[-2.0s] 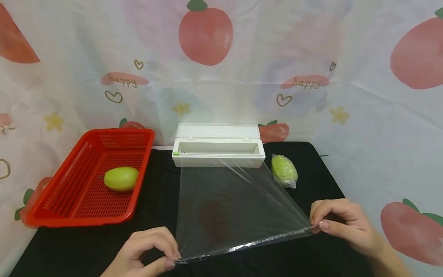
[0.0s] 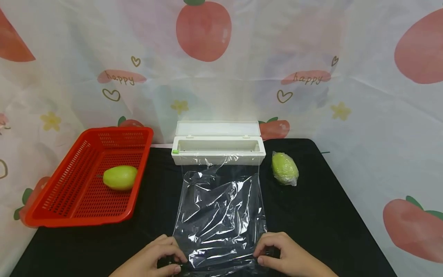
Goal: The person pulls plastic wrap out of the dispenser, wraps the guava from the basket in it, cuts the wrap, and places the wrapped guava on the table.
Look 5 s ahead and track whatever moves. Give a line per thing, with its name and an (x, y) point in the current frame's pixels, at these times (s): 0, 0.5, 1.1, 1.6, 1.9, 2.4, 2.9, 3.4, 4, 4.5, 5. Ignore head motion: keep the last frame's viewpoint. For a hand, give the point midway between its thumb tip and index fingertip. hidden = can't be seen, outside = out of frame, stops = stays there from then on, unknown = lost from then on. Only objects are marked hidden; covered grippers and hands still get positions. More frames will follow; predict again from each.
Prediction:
left hand: (190, 262) (197, 221) (194, 167) (192, 168) (193, 169) (171, 167) (132, 164) (123, 170) (121, 170) (128, 174) (129, 182)
right hand: (265, 257) (262, 221) (261, 172) (260, 174) (251, 171) (210, 164) (173, 165) (146, 171) (137, 177) (130, 182) (132, 185)

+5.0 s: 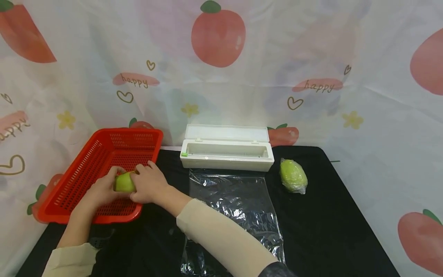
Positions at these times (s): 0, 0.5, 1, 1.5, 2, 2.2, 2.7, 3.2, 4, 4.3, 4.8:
green guava: (127, 182) (119, 171) (150, 175) (206, 188) (229, 195) (233, 199) (234, 202) stops
left hand: (138, 183) (130, 172) (157, 176) (211, 188) (233, 194) (236, 197) (238, 198) (237, 197) (223, 211) (216, 251) (203, 266)
right hand: (140, 186) (138, 173) (164, 177) (219, 191) (242, 198) (244, 201) (245, 203) (243, 201) (260, 205) (264, 244) (271, 264)

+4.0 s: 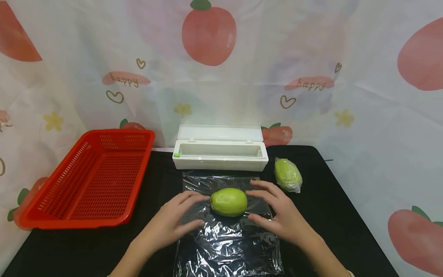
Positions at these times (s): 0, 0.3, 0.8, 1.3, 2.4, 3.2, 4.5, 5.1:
clear plastic wrap sheet: (226, 225) (226, 225) (226, 225) (226, 224) (226, 198) (226, 197) stops
left hand: (216, 212) (209, 254) (196, 271) (194, 262) (194, 183) (197, 189) (237, 202) (236, 197)
right hand: (255, 205) (259, 246) (267, 266) (276, 262) (271, 184) (259, 190) (240, 201) (238, 195)

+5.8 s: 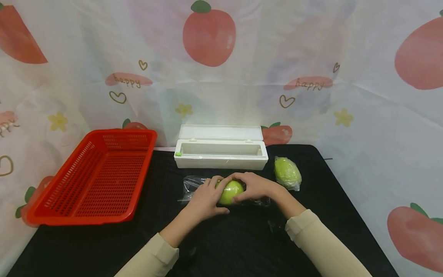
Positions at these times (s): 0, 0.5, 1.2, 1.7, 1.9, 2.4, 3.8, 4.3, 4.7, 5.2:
clear plastic wrap sheet: (226, 190) (227, 189) (226, 184) (224, 183) (224, 183) (225, 181) (227, 175) stops
green guava: (230, 192) (230, 190) (228, 188) (226, 187) (225, 186) (228, 183) (229, 175) stops
left hand: (239, 194) (237, 190) (236, 188) (235, 185) (233, 185) (234, 184) (239, 176) (236, 173) stops
right hand: (238, 190) (237, 186) (234, 194) (234, 186) (235, 185) (236, 182) (247, 174) (239, 174) (246, 169) (248, 176)

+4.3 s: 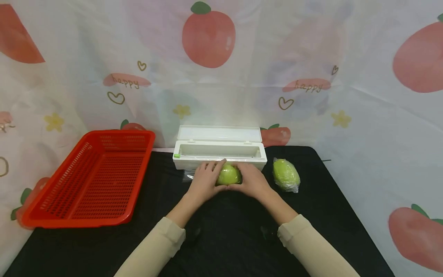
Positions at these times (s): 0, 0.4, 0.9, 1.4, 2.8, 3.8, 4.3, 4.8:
left hand: (235, 174) (237, 174) (236, 173) (236, 174) (221, 172) (218, 174) (219, 174) (213, 170)
right hand: (238, 175) (245, 171) (247, 178) (246, 168) (241, 169) stops

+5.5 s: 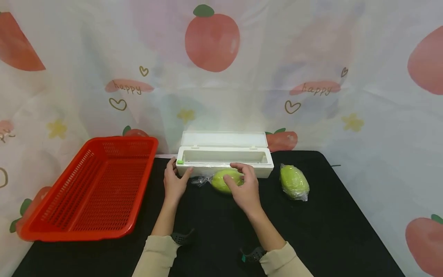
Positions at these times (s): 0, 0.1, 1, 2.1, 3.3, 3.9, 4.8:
small green cutter slider: (180, 162) (180, 162) (181, 161) hidden hidden hidden (267, 163)
right hand: (235, 170) (229, 168) (187, 162) (198, 161) (240, 162) (264, 163) (266, 166)

